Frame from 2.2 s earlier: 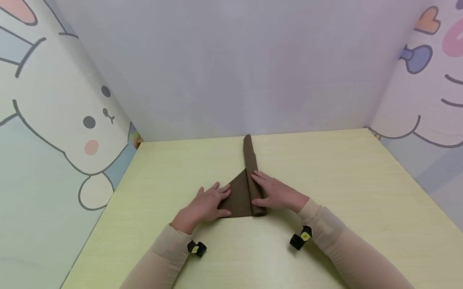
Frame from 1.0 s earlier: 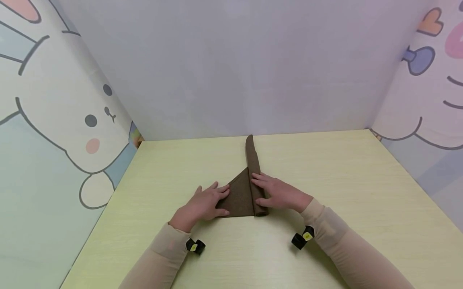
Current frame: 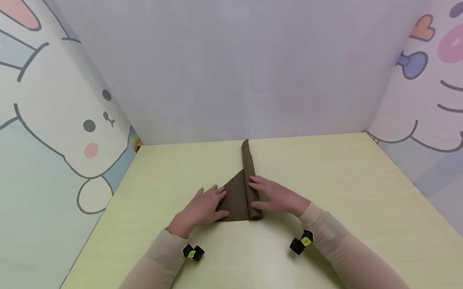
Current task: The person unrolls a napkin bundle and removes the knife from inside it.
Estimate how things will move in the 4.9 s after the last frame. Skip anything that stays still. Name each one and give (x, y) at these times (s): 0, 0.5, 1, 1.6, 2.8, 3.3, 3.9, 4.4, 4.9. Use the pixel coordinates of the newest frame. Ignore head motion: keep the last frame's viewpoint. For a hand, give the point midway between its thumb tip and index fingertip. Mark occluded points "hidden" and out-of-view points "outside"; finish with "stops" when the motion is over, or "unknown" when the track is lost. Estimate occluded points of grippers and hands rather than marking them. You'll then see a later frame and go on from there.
right hand: (250, 195) (240, 198) (242, 198) unknown

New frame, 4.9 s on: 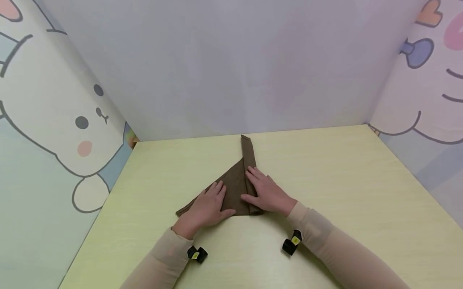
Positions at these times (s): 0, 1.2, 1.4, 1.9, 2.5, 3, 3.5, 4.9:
right hand: (244, 185) (250, 183) (250, 183) (255, 182) (256, 183) (258, 185) (259, 186) (247, 189)

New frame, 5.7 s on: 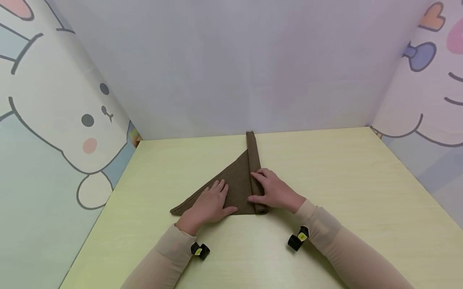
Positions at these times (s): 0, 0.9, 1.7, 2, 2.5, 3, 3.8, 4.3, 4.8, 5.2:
right hand: (251, 187) (252, 187) (255, 188) (257, 188) (260, 188) (262, 188) (254, 184) stops

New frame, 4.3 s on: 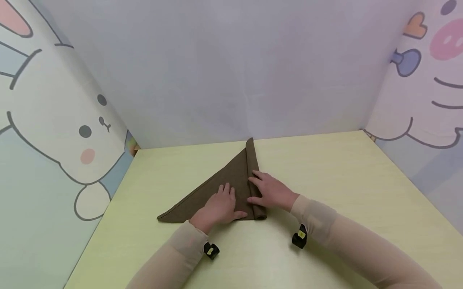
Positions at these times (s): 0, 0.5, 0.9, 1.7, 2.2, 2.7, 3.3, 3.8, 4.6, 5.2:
right hand: (249, 191) (251, 191) (253, 191) (257, 190) (259, 189) (262, 189) (263, 189) (258, 189) (249, 196) (252, 194)

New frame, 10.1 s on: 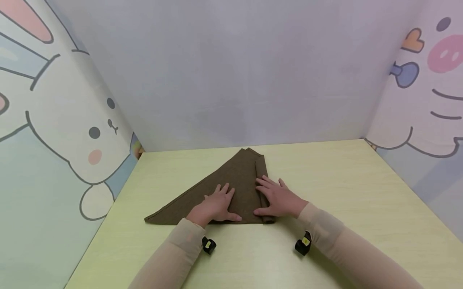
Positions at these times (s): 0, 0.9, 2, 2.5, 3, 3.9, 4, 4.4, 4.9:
right hand: (256, 202) (260, 200) (267, 198) unknown

